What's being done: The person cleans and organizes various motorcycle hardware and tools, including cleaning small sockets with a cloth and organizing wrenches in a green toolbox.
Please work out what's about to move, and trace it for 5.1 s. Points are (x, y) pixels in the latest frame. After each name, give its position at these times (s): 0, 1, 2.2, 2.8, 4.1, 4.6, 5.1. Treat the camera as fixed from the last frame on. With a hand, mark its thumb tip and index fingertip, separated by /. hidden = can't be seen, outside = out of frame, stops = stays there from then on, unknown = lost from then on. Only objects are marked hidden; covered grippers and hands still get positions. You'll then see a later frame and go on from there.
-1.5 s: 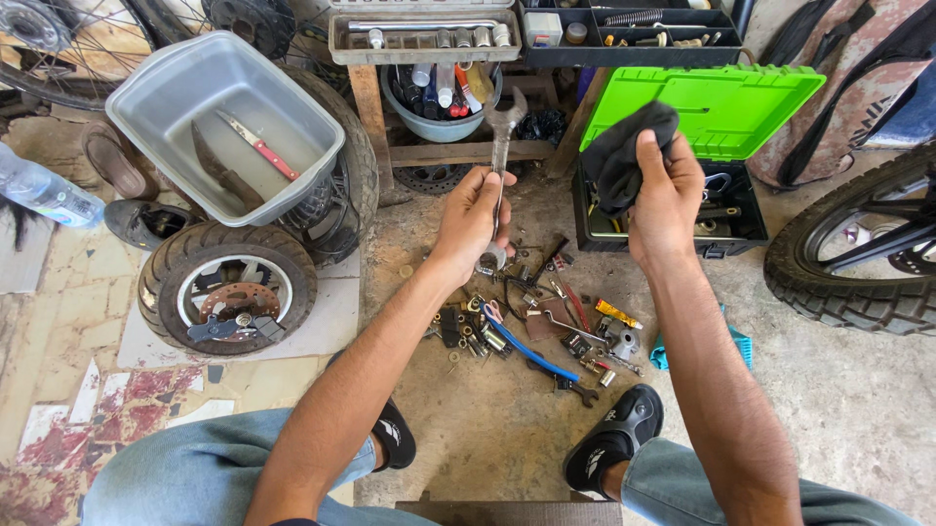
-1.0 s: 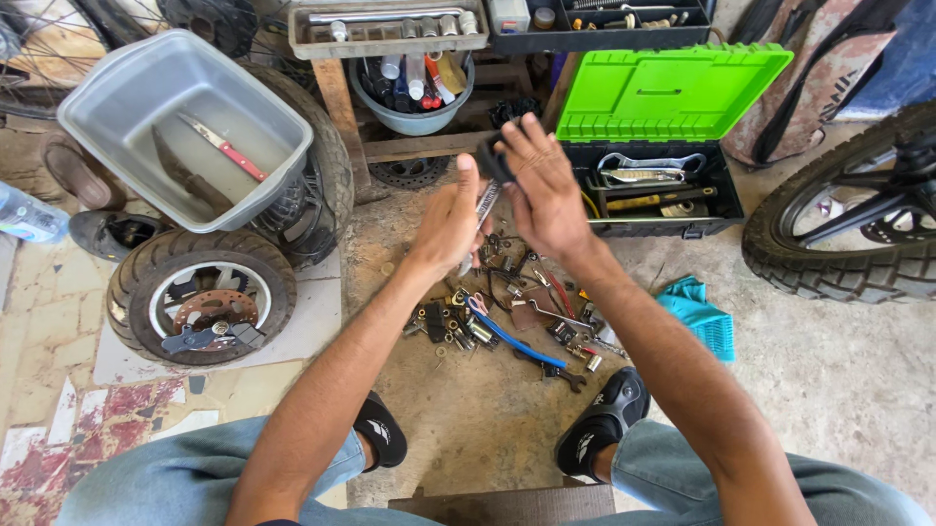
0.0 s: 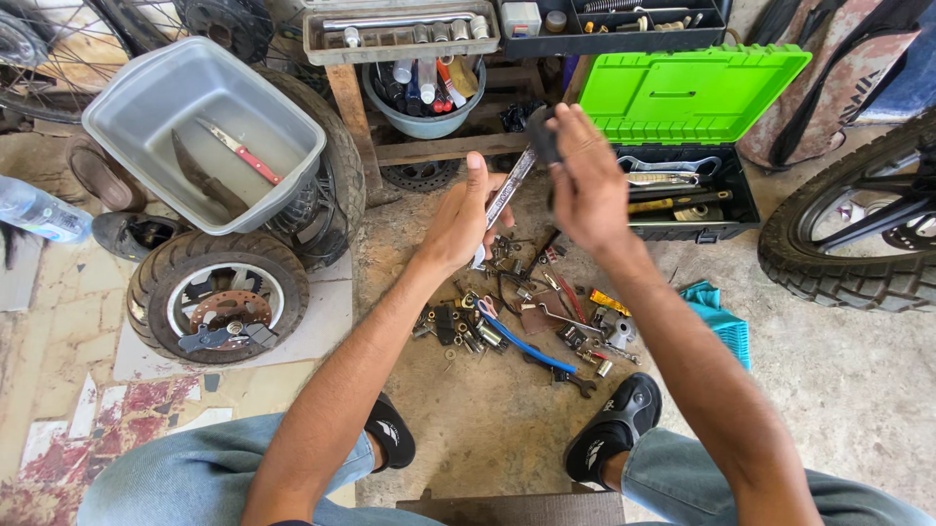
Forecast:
large silver open-end wrench: (507, 190) (496, 174) (505, 198) (511, 188) (502, 125) (488, 148) (455, 163)
black cloth: (543, 139) (610, 168) (533, 176) (566, 156) (533, 169) (522, 231) (515, 248)
left hand: (476, 163)/(514, 181) (485, 206)/(493, 173) (501, 204)/(488, 191) (502, 204)/(485, 195) (507, 132)/(515, 130) (490, 140)/(502, 136) (455, 150)/(466, 150)
right hand: (564, 158)/(559, 124) (645, 152)/(622, 145) (553, 189)/(528, 170) (561, 189)/(553, 158) (529, 198)/(549, 160) (530, 195)/(512, 225) (518, 234)/(512, 242)

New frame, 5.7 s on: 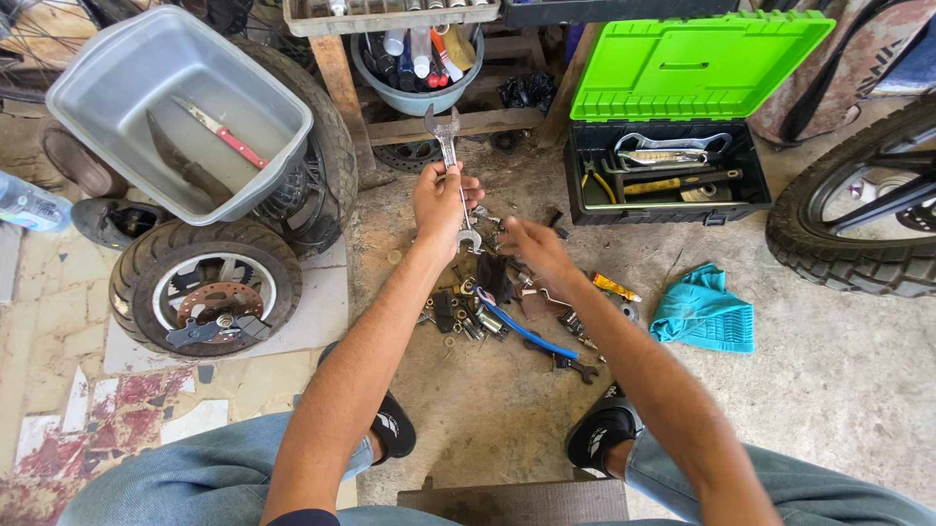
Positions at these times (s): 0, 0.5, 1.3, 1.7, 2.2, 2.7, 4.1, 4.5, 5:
large silver open-end wrench: (455, 178) (524, 179) (687, 165) (686, 157) (664, 164) (658, 168) (669, 160) stops
left hand: (455, 168)/(463, 167) (489, 157)/(478, 146) (636, 181)/(649, 139) (642, 180)/(643, 145) (629, 186)/(622, 154) (626, 190)/(617, 160) (534, 206)/(524, 200) (509, 229)/(500, 223) (482, 243)/(473, 238)
right hand: (510, 221)/(503, 224) (565, 212)/(560, 202) (721, 180)/(713, 174) (718, 169)/(714, 148) (690, 171)/(688, 159) (688, 172)/(683, 160) (586, 246)/(582, 233) (536, 282)/(527, 276) (513, 283)/(530, 278)

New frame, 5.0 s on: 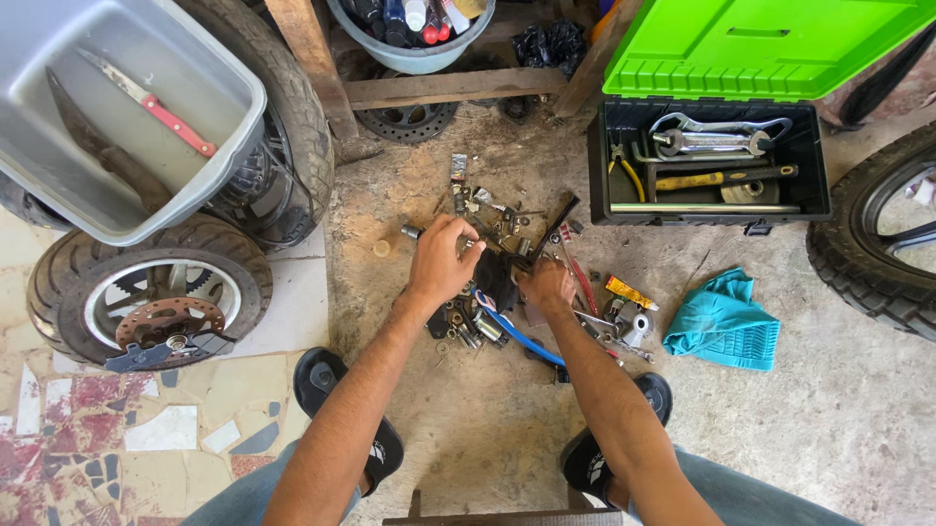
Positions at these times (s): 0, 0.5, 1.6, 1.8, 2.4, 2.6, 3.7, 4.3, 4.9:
red and white toothbrush: (579, 281) (579, 281) (579, 281) (578, 278) (565, 216) (594, 169) (618, 252) (648, 241) (648, 268)
rusty hex key: hidden (515, 259) (518, 228) (502, 233) (502, 175) (516, 156) (560, 169) (565, 158) (583, 183)
left hand: (482, 244)/(472, 237) (485, 258)/(476, 249) (510, 245)/(504, 237) (500, 243)/(491, 235) (491, 193)/(490, 186) (502, 173)/(495, 167) (540, 189)/(546, 196) (537, 188)/(550, 211) (556, 198)/(560, 241)
right hand: (515, 275)/(534, 268) (520, 286)/(536, 276) (569, 261)/(579, 261) (577, 276)/(583, 265) (572, 227)/(568, 225) (596, 180)/(570, 196) (616, 234)/(595, 254) (631, 220)/(604, 241) (627, 233)/(603, 247)

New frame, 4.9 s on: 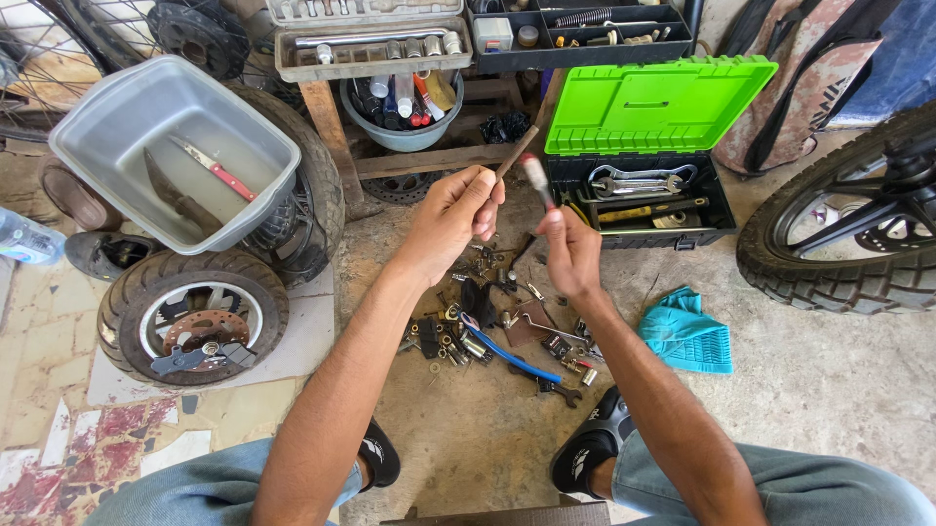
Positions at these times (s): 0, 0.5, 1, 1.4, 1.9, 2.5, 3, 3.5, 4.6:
red and white toothbrush: (547, 200) (529, 211) (579, 186) (605, 153) (617, 150) (520, 200) (498, 214) (518, 206) (533, 207)
rusty hex key: (507, 162) (529, 184) (505, 186) (509, 207) (517, 206) (485, 170) (487, 174) (488, 176) (478, 175)
left hand: (491, 172)/(499, 204) (501, 191)/(512, 215) (493, 201)/(493, 199) (502, 217)/(496, 199) (510, 222)/(501, 201) (475, 192)/(464, 189) (471, 195)/(463, 194) (472, 199)/(464, 194) (465, 197)/(456, 199)
right hand: (552, 212)/(542, 232) (537, 222)/(531, 239) (574, 210)/(550, 231) (558, 200)/(545, 186) (566, 193)/(556, 177) (535, 222)/(507, 221) (513, 235)/(491, 239) (532, 227)/(508, 231) (546, 223)/(518, 231)

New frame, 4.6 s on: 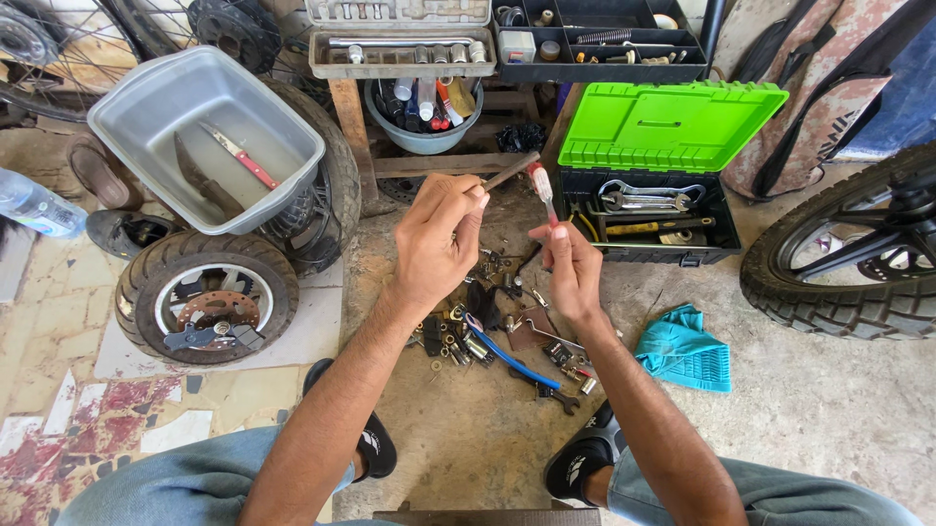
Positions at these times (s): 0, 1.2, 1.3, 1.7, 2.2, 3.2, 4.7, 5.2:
red and white toothbrush: (550, 212) (528, 224) (520, 222) (591, 195) (609, 186) (547, 217) (551, 297) (563, 317)
rusty hex key: (500, 177) (507, 186) (509, 185) (516, 206) (524, 210) (515, 196) (476, 245) (462, 262)
left hand: (486, 197)/(478, 199) (490, 201)/(480, 196) (491, 205)/(484, 197) (500, 214)/(499, 201) (523, 218)/(522, 205) (509, 205)/(524, 200) (476, 255)/(481, 244) (463, 263)/(466, 254)
right hand: (562, 229)/(534, 236) (542, 241)/(519, 244) (538, 240)/(516, 244) (590, 215)/(551, 225) (551, 226)/(542, 224) (573, 230)/(544, 237) (558, 307)/(558, 301) (501, 303)/(517, 302)

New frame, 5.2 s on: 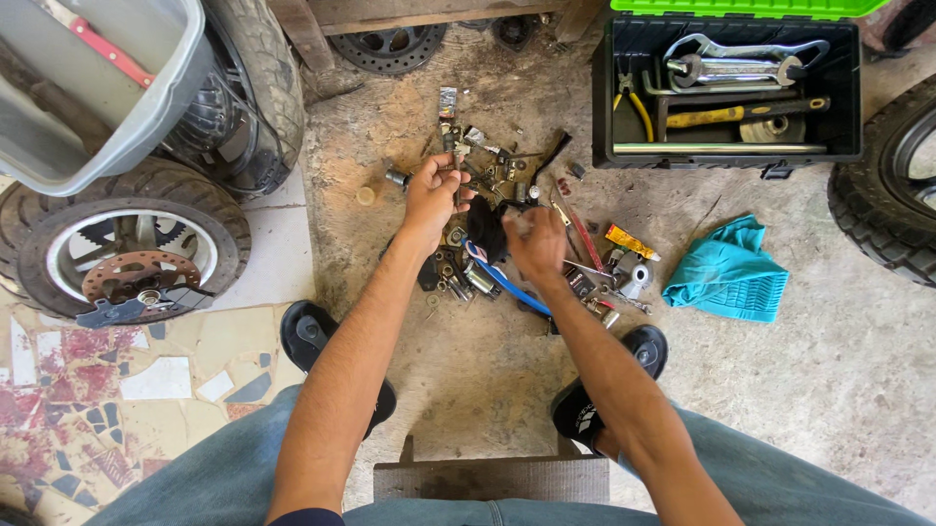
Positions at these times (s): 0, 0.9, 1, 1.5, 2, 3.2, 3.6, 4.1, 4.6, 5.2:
black cloth: (487, 229) (575, 191) (600, 190) (671, 433) (631, 497) (627, 489) (678, 427) (841, 254) (779, 376) (659, 482)
rusty hex key: (456, 172) (509, 159) (520, 152) hidden hidden (548, 263) (577, 295) (583, 280) (479, 192) (596, 288)
left hand: (457, 174)/(461, 161) (497, 139)/(490, 133) (517, 132)/(504, 133) (563, 181)/(533, 199) (586, 336)/(548, 307) (567, 275)/(524, 258) (580, 316)/(558, 294) (543, 290)/(524, 277) (514, 192)/(496, 179) (585, 294)/(575, 297)
right hand: (506, 219)/(526, 217) (587, 122)/(579, 113) (595, 104)/(603, 76) (580, 227)/(614, 201) (571, 276)/(582, 273) (556, 279)/(597, 249) (618, 232)/(611, 228) (830, 113)/(752, 85) (766, 156)/(680, 129) (630, 214)/(590, 209)

